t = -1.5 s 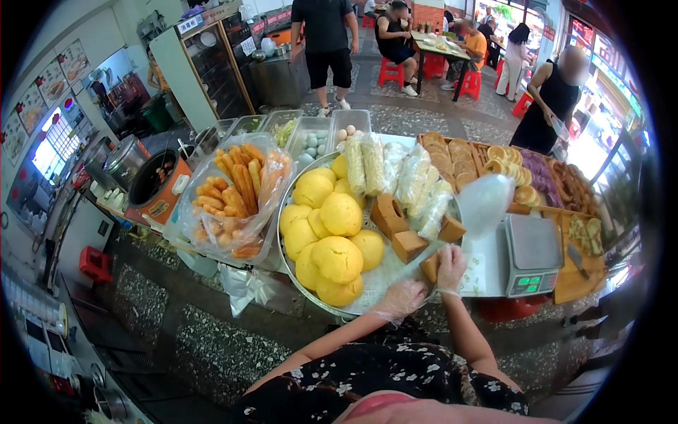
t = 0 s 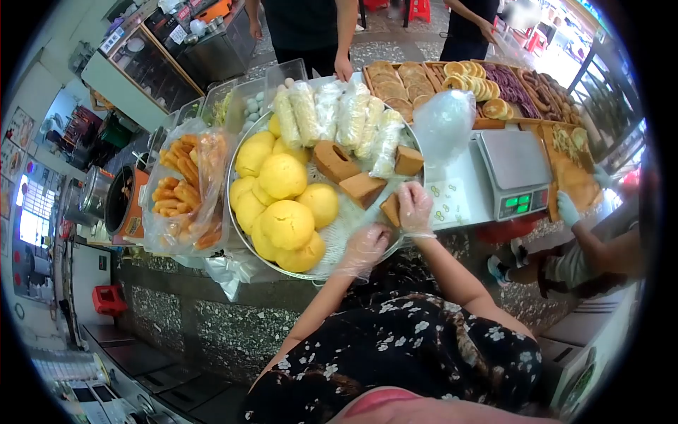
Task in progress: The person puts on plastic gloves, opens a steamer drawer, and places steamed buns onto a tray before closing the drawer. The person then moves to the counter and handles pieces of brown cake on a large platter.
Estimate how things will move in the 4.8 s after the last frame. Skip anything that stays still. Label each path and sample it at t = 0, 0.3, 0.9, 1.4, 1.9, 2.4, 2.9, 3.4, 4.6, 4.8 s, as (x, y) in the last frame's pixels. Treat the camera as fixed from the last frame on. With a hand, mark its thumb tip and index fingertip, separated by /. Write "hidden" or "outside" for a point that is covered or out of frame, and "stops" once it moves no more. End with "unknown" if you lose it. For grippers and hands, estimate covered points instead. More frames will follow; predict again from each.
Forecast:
small knife: (375, 211) (378, 202) (380, 199) (385, 192) (383, 192) hidden hidden hidden hidden hidden
left hand: (387, 237)/(388, 233) (384, 226)/(381, 224) (389, 219)/(384, 210) (405, 222)/(387, 194) (396, 219)/(388, 200) (401, 215)/(387, 190) (396, 219)/(385, 199) (395, 218)/(385, 202) (396, 217)/(386, 189) (412, 217)/(392, 186)
right hand: (402, 187)/(401, 191) (398, 178)/(399, 182) (394, 175)/(399, 177) (390, 175)/(394, 179) (392, 173)/(398, 177) stops

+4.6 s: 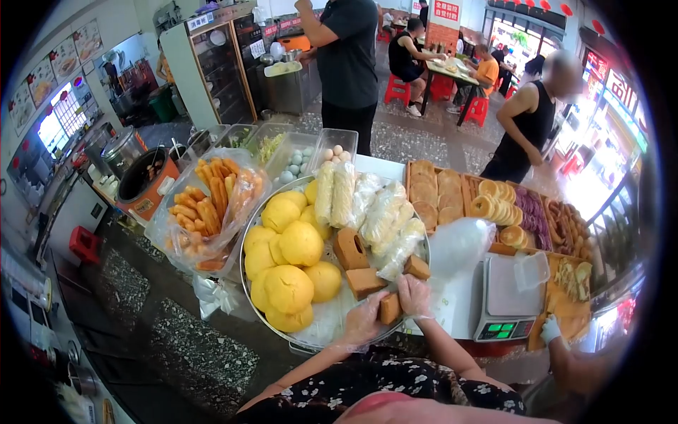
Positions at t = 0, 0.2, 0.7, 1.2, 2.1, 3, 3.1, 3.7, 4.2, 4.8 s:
left hand: (387, 317)/(388, 292) (400, 323)/(394, 292) (395, 313)/(391, 289) (390, 312)/(383, 295) (399, 312)/(387, 287) (390, 307)/(368, 283) (392, 308)/(369, 282) (393, 306)/(372, 282) (401, 306)/(377, 281) (396, 322)/(381, 292)

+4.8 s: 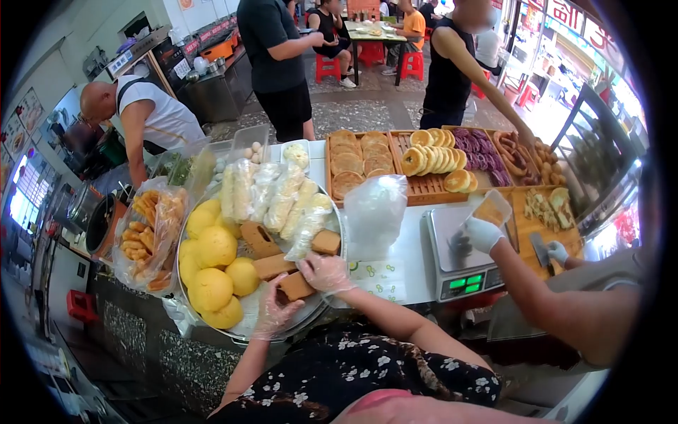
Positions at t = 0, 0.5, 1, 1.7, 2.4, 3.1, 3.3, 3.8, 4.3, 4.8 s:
brown cake block: (297, 286) (298, 285) (299, 285) (298, 286) (296, 286) (300, 288) (300, 288) (310, 288) stops
left hand: (306, 303)/(285, 276) (301, 295)/(288, 279) (303, 295)/(287, 276) (302, 296)/(289, 282) (309, 297)/(286, 272) (312, 302)/(290, 270) (311, 304)/(289, 266) (311, 303)/(298, 273) (302, 300)/(300, 278) (298, 301)/(300, 279)

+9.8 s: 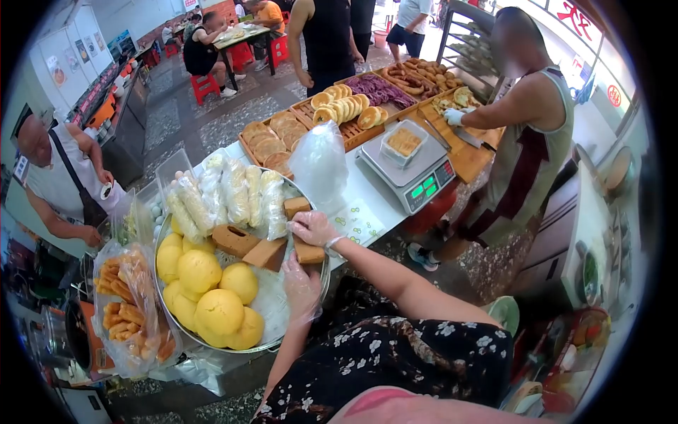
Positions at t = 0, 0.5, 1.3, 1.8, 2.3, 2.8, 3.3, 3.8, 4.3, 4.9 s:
left hand: (312, 269)/(294, 251) (313, 269)/(294, 251) (292, 259)/(287, 257) (279, 258)/(275, 250) (273, 255)/(271, 254) (277, 254)/(273, 253) (280, 253)/(273, 248) (272, 250)/(266, 247) (278, 254)/(273, 250) (282, 255)/(277, 252)
right hand: (290, 226)/(295, 226) (289, 225)/(294, 225) (365, 245)/(368, 253) (420, 276)/(421, 284) (428, 267)/(426, 277) (426, 273)/(427, 282) (428, 269)/(429, 276) stops

